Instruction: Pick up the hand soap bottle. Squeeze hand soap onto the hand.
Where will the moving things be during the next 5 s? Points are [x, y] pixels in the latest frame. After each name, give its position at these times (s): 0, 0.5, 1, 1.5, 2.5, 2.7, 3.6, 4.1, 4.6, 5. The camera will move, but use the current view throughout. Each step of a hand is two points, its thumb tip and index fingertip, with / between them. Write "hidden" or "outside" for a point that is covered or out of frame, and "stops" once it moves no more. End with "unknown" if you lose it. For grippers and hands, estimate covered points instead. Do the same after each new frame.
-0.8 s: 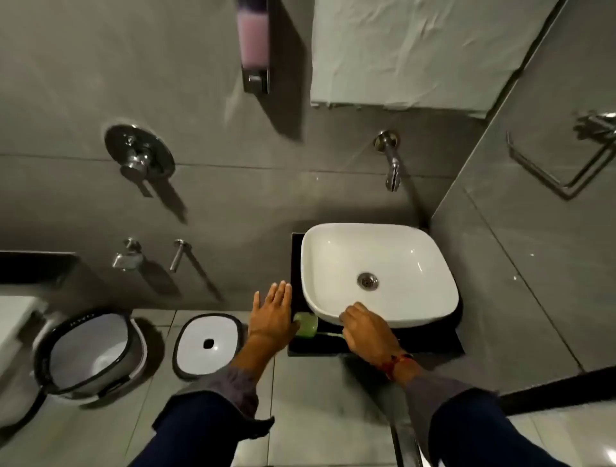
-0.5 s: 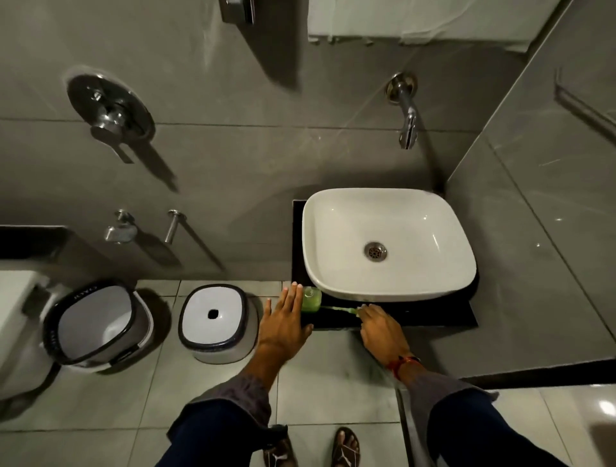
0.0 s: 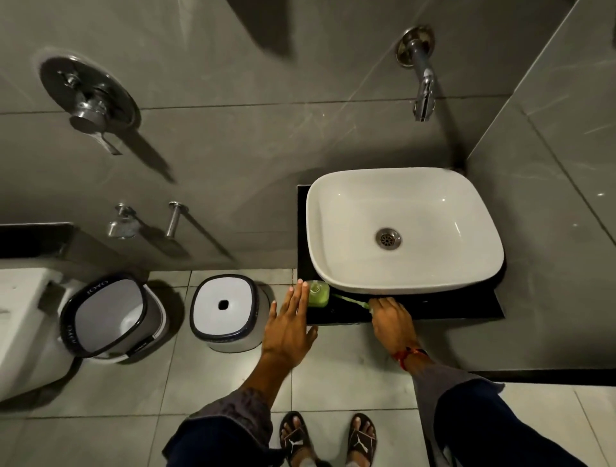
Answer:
soap pump head with green tube: [366, 305] [356, 308] [334, 294] [304, 292] hidden hidden [301, 293] [304, 289] stops
right hand: [384, 327]/[375, 314] [365, 310]/[363, 299] [350, 294]/[348, 279] [319, 292]/[317, 276] [309, 289]/[311, 279] [304, 286]/[314, 283] [309, 294]/[317, 287] [310, 294]/[318, 283] [308, 294]/[316, 275] [313, 296]/[317, 288]

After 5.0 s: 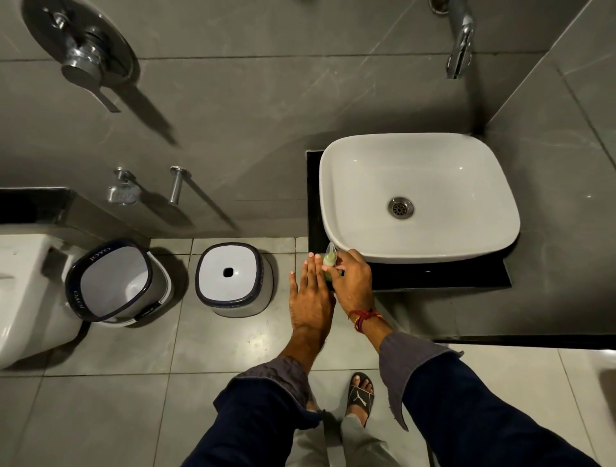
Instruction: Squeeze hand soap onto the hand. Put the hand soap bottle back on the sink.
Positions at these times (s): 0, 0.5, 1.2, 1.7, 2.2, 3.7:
left hand: [334, 289]/[317, 256] [336, 302]/[320, 263] [336, 298]/[320, 261] [338, 298]/[319, 261] [335, 297]/[319, 262] [313, 285]/[311, 249]
right hand: [328, 264]/[332, 256] [326, 264]/[333, 249] [326, 266]/[334, 259] [330, 278]/[339, 245] [331, 283]/[341, 270] [340, 294]/[340, 256]

